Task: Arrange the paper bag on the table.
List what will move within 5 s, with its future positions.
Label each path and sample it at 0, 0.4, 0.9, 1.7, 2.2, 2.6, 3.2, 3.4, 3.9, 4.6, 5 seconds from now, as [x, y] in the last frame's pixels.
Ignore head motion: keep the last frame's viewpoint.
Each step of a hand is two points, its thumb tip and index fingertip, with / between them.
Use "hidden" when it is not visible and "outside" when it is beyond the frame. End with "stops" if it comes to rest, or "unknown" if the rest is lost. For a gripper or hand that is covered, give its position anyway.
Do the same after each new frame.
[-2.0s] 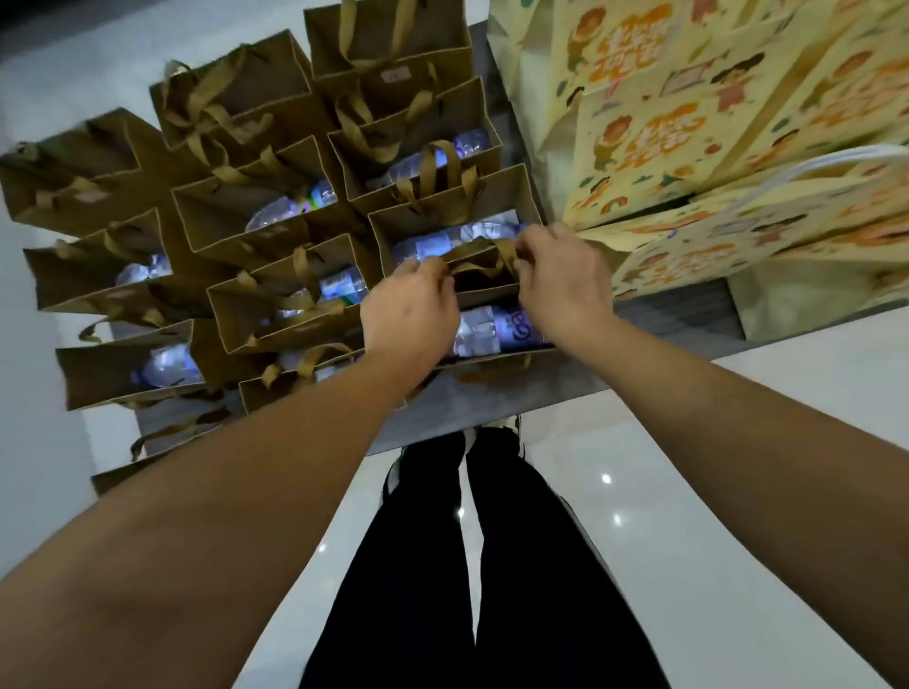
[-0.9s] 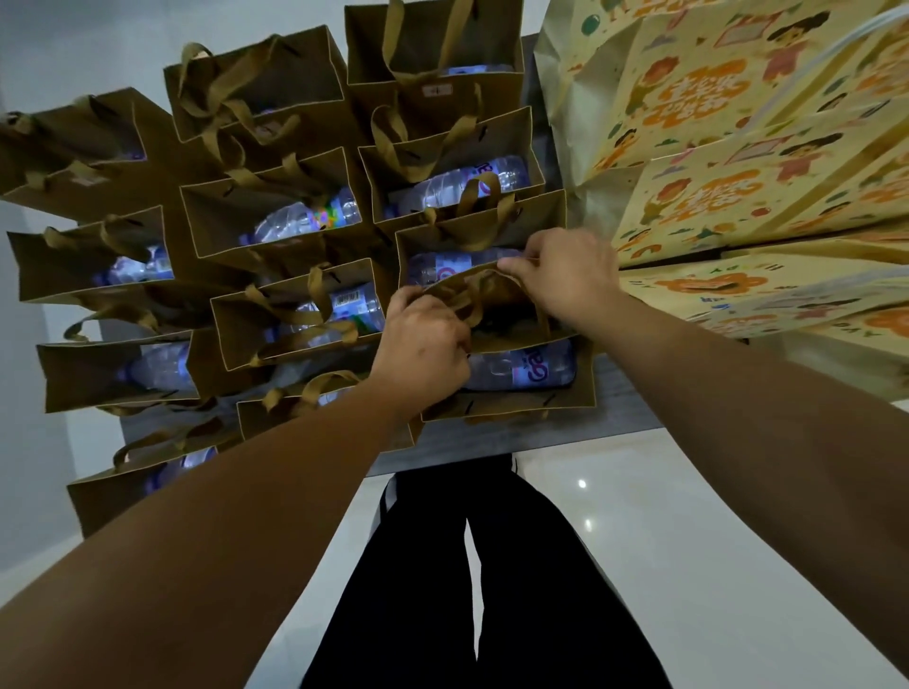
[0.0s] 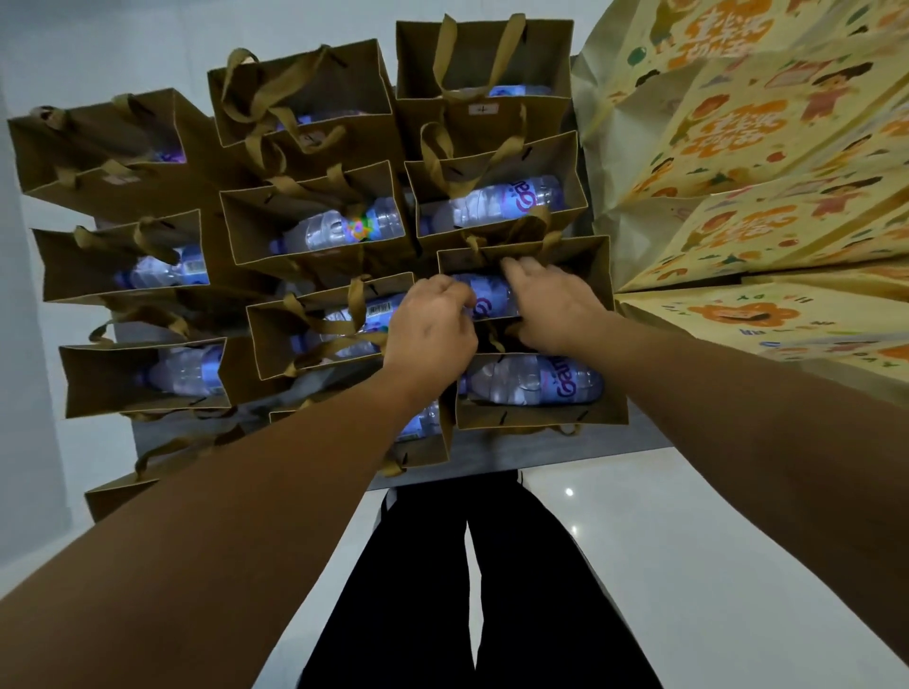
brown paper bag labeled 2: [523, 288] [516, 290] [556, 268] hidden outside outside [57, 203] [41, 201] outside outside outside
brown paper bag with water bottle: [135, 263] [135, 263] [135, 263] [135, 263] [135, 263] [135, 263] [133, 264] [136, 263] [165, 277] [41, 284] [41, 286]
left hand: [458, 308]/[466, 299] [470, 305]/[471, 306] [487, 326]/[465, 168] unknown
right hand: [515, 328]/[505, 267] [515, 308]/[522, 301] [544, 173]/[575, 229] unknown

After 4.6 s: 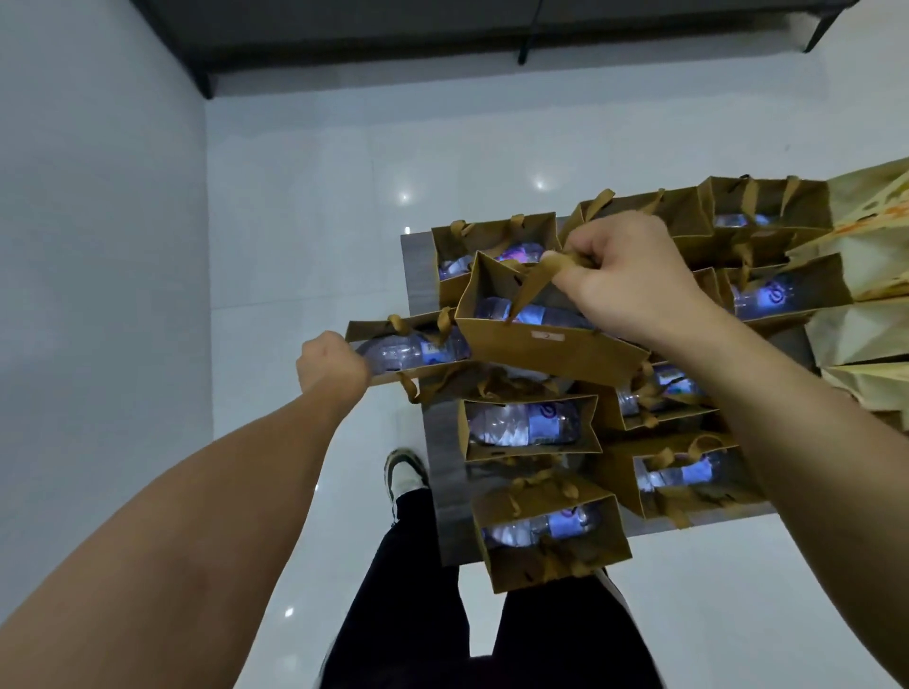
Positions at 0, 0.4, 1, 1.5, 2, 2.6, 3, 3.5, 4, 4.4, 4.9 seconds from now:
brown paper bag labeled 2: [547, 324] [564, 322] [527, 324] [514, 327] [528, 338] stops
brown paper bag with water bottle: [409, 349] [407, 350] [395, 354] [396, 355] [393, 353] [396, 353] [360, 352] [533, 256] [883, 329] [870, 348] [789, 364]
left hand: [347, 362]/[341, 362] [334, 365]/[333, 369] [331, 371]/[321, 372] [331, 373]/[323, 375] [328, 374]/[324, 375] [318, 374]/[317, 376] [263, 359]/[265, 366] [427, 200]/[427, 222] [850, 305]/[820, 318] [851, 314]/[836, 330] [778, 369]/[774, 360]
right hand: [547, 257]/[588, 289] [550, 249]/[591, 284] [491, 273]/[528, 294] [509, 300]/[520, 314] [446, 341]/[446, 322] [448, 357]/[453, 370] [423, 356]/[416, 369] [656, 305]/[629, 322] outside outside [889, 377]/[866, 372]

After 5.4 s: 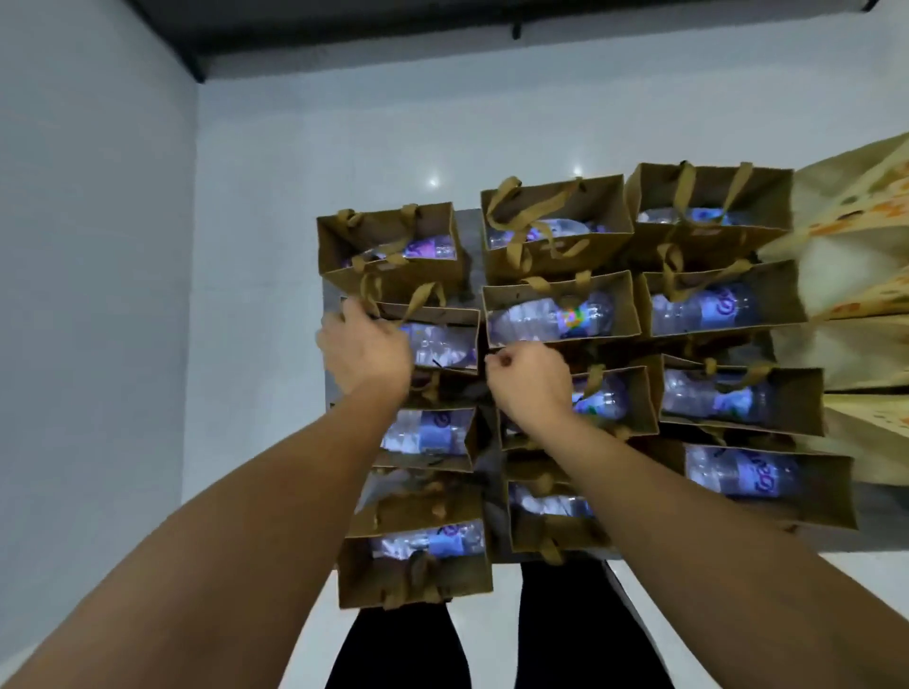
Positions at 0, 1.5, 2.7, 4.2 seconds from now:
brown paper bag labeled 2: [426, 341] [393, 338] stops
brown paper bag labeled 3: [604, 402] [561, 385] [563, 409] [454, 434]
brown paper bag with water bottle: [426, 433] [426, 433] [426, 433] [320, 438]
left hand: [376, 321]/[363, 310] [532, 391]/[530, 390] [547, 416]/[551, 398] [218, 464]/[216, 466]
right hand: [492, 353]/[494, 365] [597, 389]/[584, 387] [555, 419]/[552, 392] [437, 435]/[427, 425]

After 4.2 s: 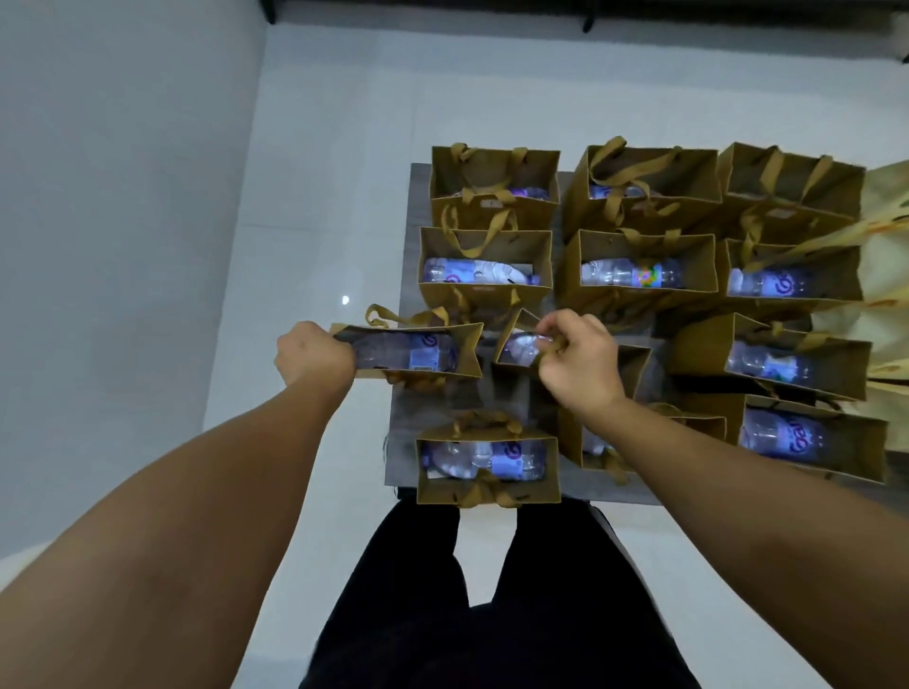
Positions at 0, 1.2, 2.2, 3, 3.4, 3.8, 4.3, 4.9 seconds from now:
brown paper bag labeled 3: [547, 355] [461, 362] stops
brown paper bag with water bottle: [409, 351] [261, 285] [716, 240] [621, 363] [632, 362] stops
left hand: [329, 352]/[324, 354] [121, 224]/[126, 226] [641, 144]/[630, 167] [581, 342]/[573, 349] [691, 266]/[682, 271] [748, 282]/[745, 267] [748, 275]/[742, 265] [744, 256]/[737, 248]
right hand: [545, 345]/[538, 335] [400, 311]/[429, 268] [887, 216]/[867, 257] [706, 356]/[719, 370] [800, 289]/[793, 286] [801, 285]/[793, 293] [800, 284]/[804, 294] [808, 213]/[798, 207]

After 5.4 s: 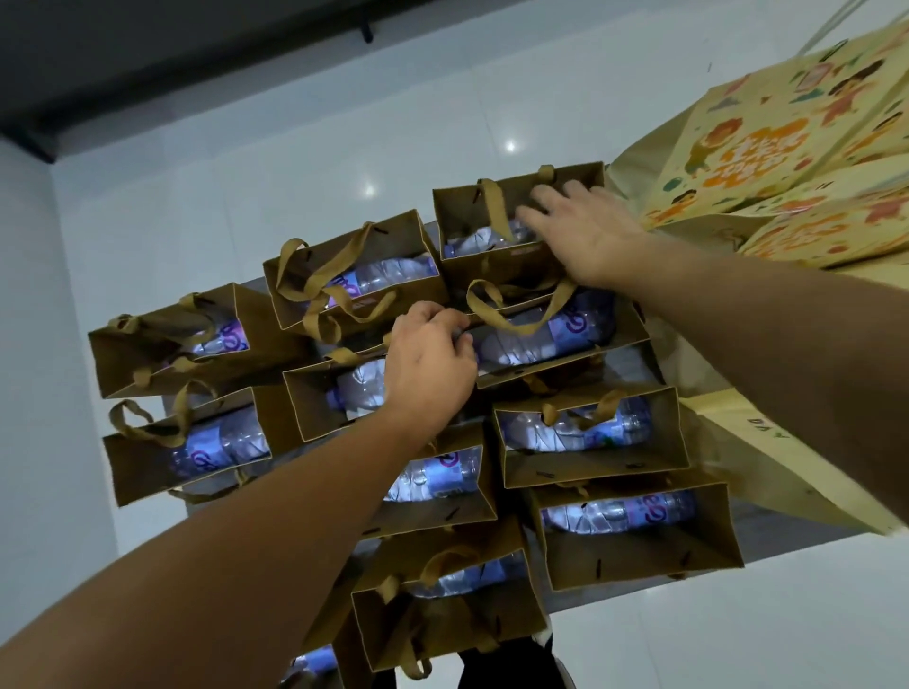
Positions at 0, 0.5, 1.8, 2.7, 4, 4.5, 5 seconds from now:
brown paper bag labeled 4: [511, 220] [515, 224] [357, 185] outside outside outside outside
brown paper bag labeled 7: [320, 661] [320, 661] [320, 661] [320, 661] [308, 634] [314, 643] [329, 628]
left hand: [463, 329]/[465, 315] [460, 330]/[464, 313] [250, 142]/[225, 128] outside outside outside [232, 671]/[236, 645]
right hand: [564, 250]/[518, 209] [524, 269]/[504, 206] unknown

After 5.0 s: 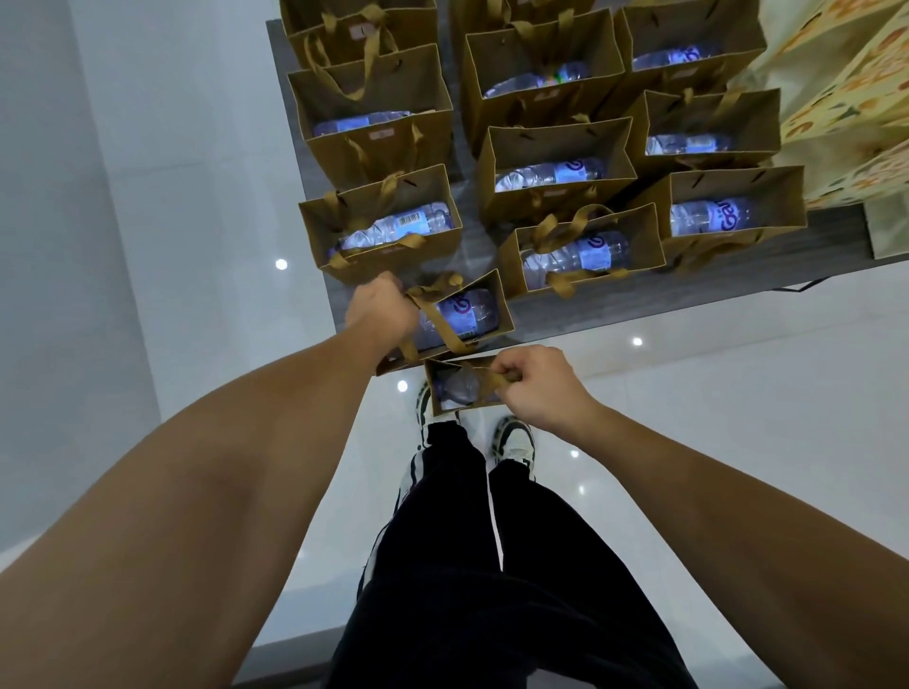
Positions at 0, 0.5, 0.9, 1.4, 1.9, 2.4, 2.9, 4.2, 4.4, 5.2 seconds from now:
brown paper bag labeled 4: [469, 384] [475, 384] [506, 398] [421, 351] [413, 327] [421, 317] stops
brown paper bag labeled 7: [447, 320] [451, 312] [362, 372] [324, 446] [362, 428] [394, 421] [517, 306] outside outside [648, 8]
left hand: [404, 295]/[399, 285] [434, 303]/[442, 292] [344, 384]/[347, 385] [280, 501]/[293, 491] [336, 473]/[345, 471] [428, 466]/[437, 471] [749, 274]/[769, 291] outside outside [571, 29]/[563, 29]
right hand: [501, 387]/[489, 390] [514, 409]/[509, 416] [534, 409]/[522, 423] [430, 358]/[402, 363] [420, 318]/[403, 302] [475, 486]/[422, 384] [673, 337]/[659, 330] outside outside outside

